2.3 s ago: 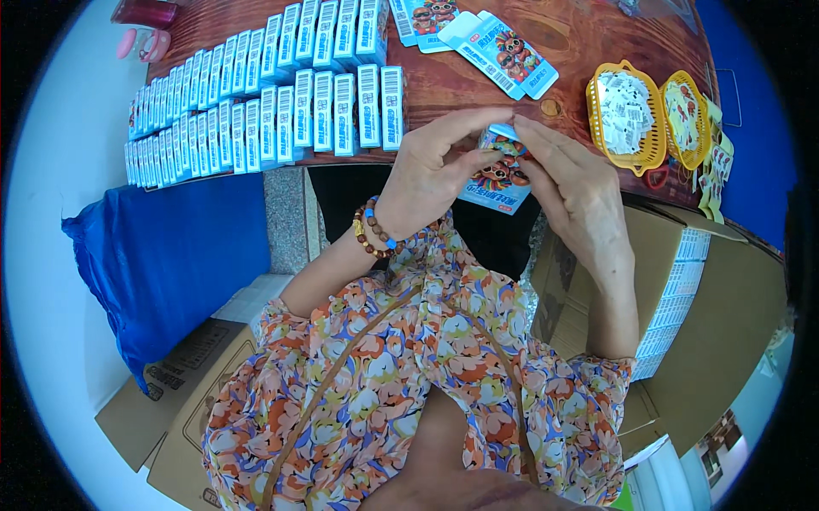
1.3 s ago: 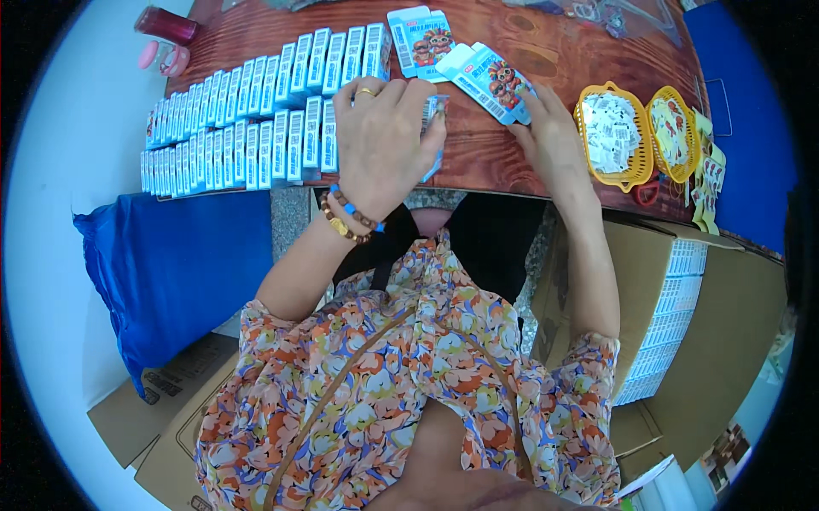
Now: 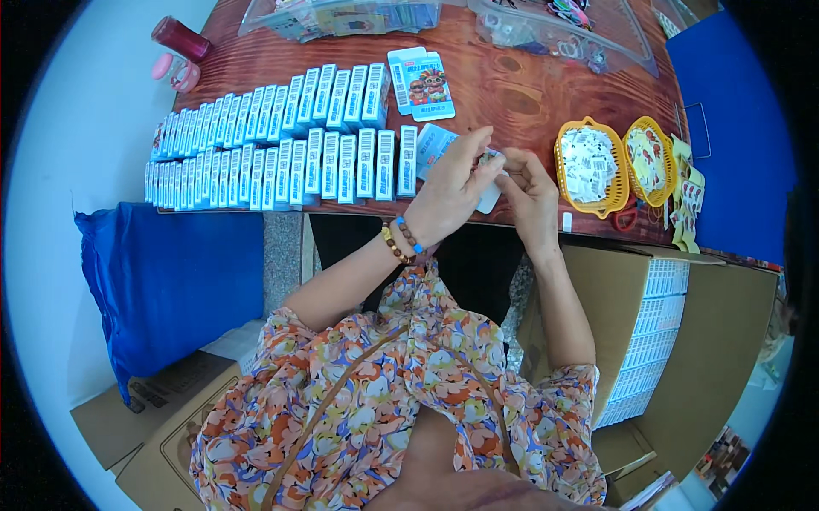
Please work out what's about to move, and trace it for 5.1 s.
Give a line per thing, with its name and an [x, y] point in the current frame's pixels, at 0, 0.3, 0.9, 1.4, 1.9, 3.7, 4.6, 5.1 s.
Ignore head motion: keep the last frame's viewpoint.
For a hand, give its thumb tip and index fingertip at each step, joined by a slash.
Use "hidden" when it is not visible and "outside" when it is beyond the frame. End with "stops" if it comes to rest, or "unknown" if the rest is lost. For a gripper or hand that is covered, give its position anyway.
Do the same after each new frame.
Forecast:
small blue cartoon carton: [456, 161] [483, 142] [506, 170] [501, 167] [491, 197] [472, 216] [480, 216] [479, 211]
left hand: [498, 165]/[487, 132] [478, 153]/[479, 133] [496, 209]/[480, 127] [502, 193]/[482, 144] [473, 203]/[467, 149] [465, 222]/[473, 175] [474, 219]/[487, 168] [474, 217]/[487, 173]
right hand: [503, 172]/[499, 158] [490, 206]/[484, 189] [528, 154]/[522, 156] [522, 179]/[531, 154] [526, 183]/[524, 172] [511, 186]/[498, 172] [518, 206]/[510, 177] [516, 202]/[507, 174]

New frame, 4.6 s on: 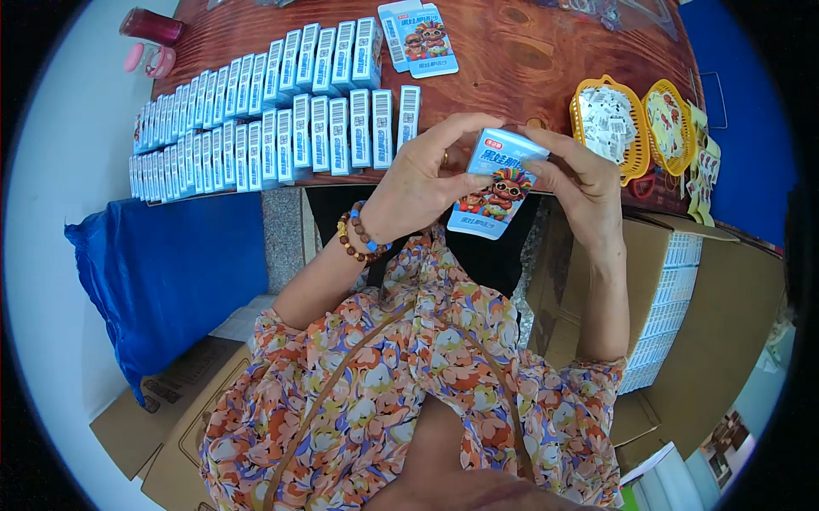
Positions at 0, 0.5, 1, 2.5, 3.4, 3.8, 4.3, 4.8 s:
small blue cartoon carton: [496, 184] [497, 179] [418, 69] [309, 60] [396, 20] [422, 21] [531, 148] [517, 195]
left hand: [487, 185]/[500, 127] [487, 182]/[500, 132] [475, 136]/[373, 18] [352, 82]/[282, 41] [425, 53]/outside [446, 61]/outside [535, 190]/[518, 106] [497, 213]/[507, 141]
right hand: [535, 169]/[526, 137] [534, 165]/[523, 134] [464, 46]/[443, 35] outside outside outside outside outside

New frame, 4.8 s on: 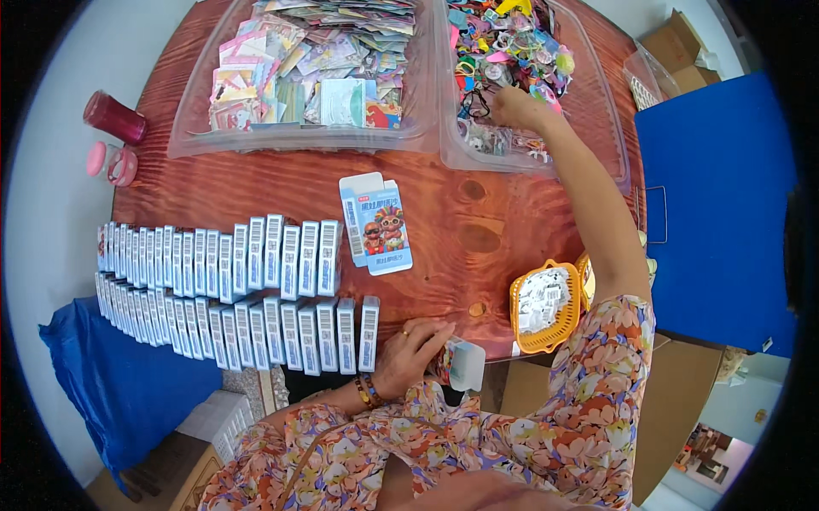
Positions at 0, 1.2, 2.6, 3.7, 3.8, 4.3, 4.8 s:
small blue cartoon carton: [456, 364] [454, 360] [458, 337] [457, 345] [457, 346] [472, 337] [470, 335]
small toy in clear wrapper: hidden [529, 105] [484, 349] hidden hidden hidden hidden
small white sachet: hidden hidden hidden hidden [529, 291] [545, 311] hidden
left hand: [439, 373]/[450, 324] [443, 374]/[449, 321] [456, 361]/[446, 314] [458, 373]/[448, 326] [460, 372]/[447, 325] [464, 361]/[458, 315] [470, 359]/[460, 313]
right hand: [497, 117]/[500, 117] [533, 99]/[531, 100] [493, 348]/[489, 340] [528, 294]/[534, 286] [528, 298]/[535, 290] [541, 317]/[543, 311] [558, 298]/[555, 283]

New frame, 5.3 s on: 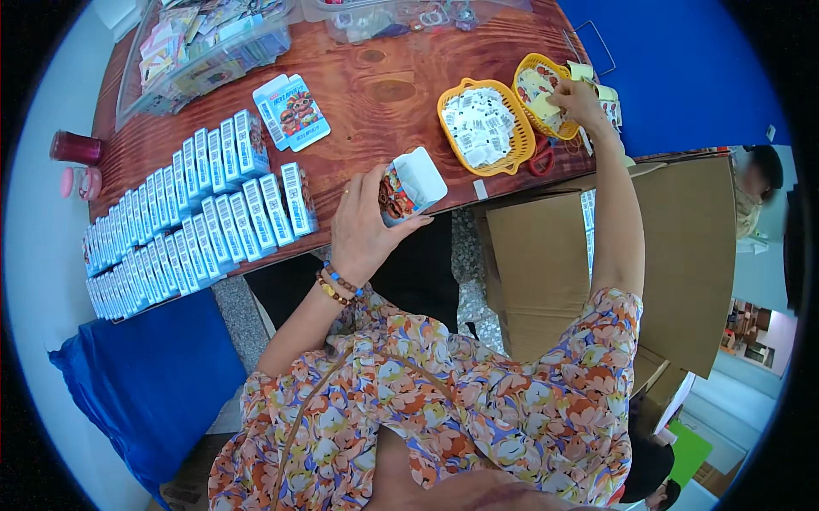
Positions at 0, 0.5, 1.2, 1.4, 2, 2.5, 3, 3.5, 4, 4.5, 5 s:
small blue cartoon carton: [407, 189] [409, 191] [406, 181] [401, 171] [414, 194] [409, 222] [403, 236] [400, 241] [399, 245] [401, 249] [402, 253]
small yellow packet: [546, 101] [549, 95] [409, 173] [399, 165] hidden hidden hidden hidden hidden hidden hidden
left hand: [426, 221]/[383, 165] [426, 224]/[386, 166] [421, 210]/[383, 164] [421, 200]/[375, 157] [414, 202]/[385, 150] [396, 220]/[394, 190] [395, 231]/[391, 199] [396, 234]/[375, 197] [401, 242]/[378, 198] [401, 242]/[383, 202] [402, 248]/[390, 200]
right hand: [547, 99]/[556, 101] [553, 97]/[549, 82] [423, 156]/[419, 143] [455, 159]/[449, 143] [443, 188]/[439, 166] [430, 210]/[423, 187] [423, 199]/[416, 196] [419, 213]/[409, 202] [416, 214]/[406, 202] [417, 219]/[409, 207] [417, 221]/[410, 211]

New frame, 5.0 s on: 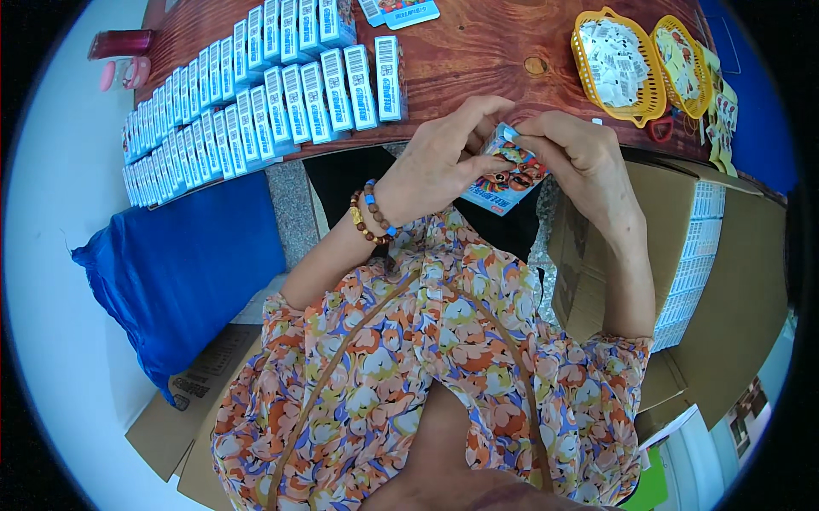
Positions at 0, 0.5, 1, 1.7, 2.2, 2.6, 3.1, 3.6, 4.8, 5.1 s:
small blue cartoon carton: [505, 172] [504, 173] [511, 164] [502, 127] [413, 61] [423, 63] hidden hidden hidden hidden
small blue cartoon carton: [403, 8] [403, 8] [403, 8] [403, 8] outside outside outside [545, 53] [556, 125] [555, 143]
left hand: [506, 167]/[505, 108] [506, 170]/[510, 110] [504, 153]/[509, 114] [496, 130]/[495, 109] [443, 82]/[434, 49] [453, 89]/[434, 35] [524, 82]/outside [527, 114]/[482, 4] [505, 100]/[513, 47] [505, 114]/[519, 48]
right hand: [532, 141]/[527, 128] [534, 149]/[530, 136] [546, 158]/[543, 123] [530, 126]/[523, 87] outside outside [509, 27]/[510, 4] [571, 51]/[557, 48] [580, 112]/[593, 98] [581, 121]/[584, 109]

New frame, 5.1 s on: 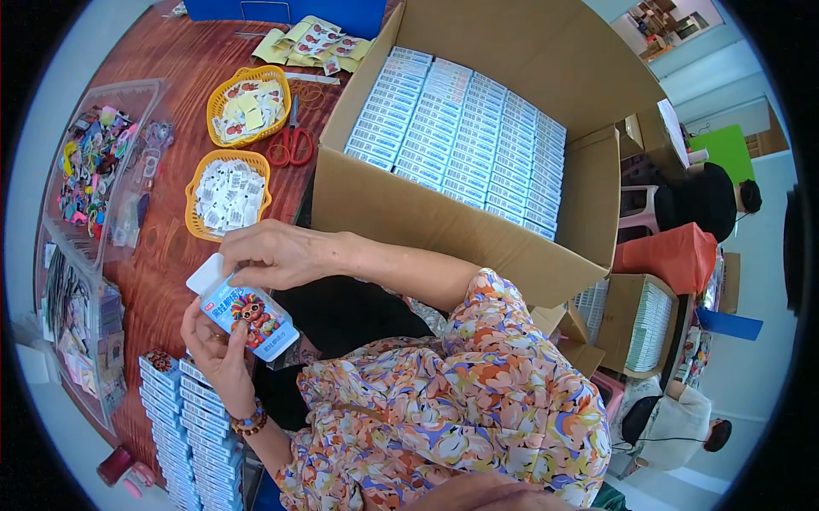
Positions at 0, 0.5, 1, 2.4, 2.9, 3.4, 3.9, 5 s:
small blue cartoon carton: [246, 314] [247, 330] [214, 371] [202, 390] [144, 438] [142, 461] [131, 439] [118, 398]
pale green card packet: hidden hidden hidden hidden [80, 366] [102, 307] [66, 328] [130, 392]
left hand: [237, 323]/[196, 297] [239, 337]/[205, 318] [259, 336]/[224, 320] [246, 339]/[218, 316] [184, 369]/[141, 386] [180, 412]/[155, 415] [168, 389]/[147, 408] [171, 368]/[143, 379]
right hand: [237, 284]/[232, 275] [232, 301]/[211, 292] [239, 301]/[226, 302] [239, 304]/[216, 305] [161, 370]/[162, 370] [110, 295]/[95, 288] [55, 305]/[58, 299] [123, 173]/[121, 169]

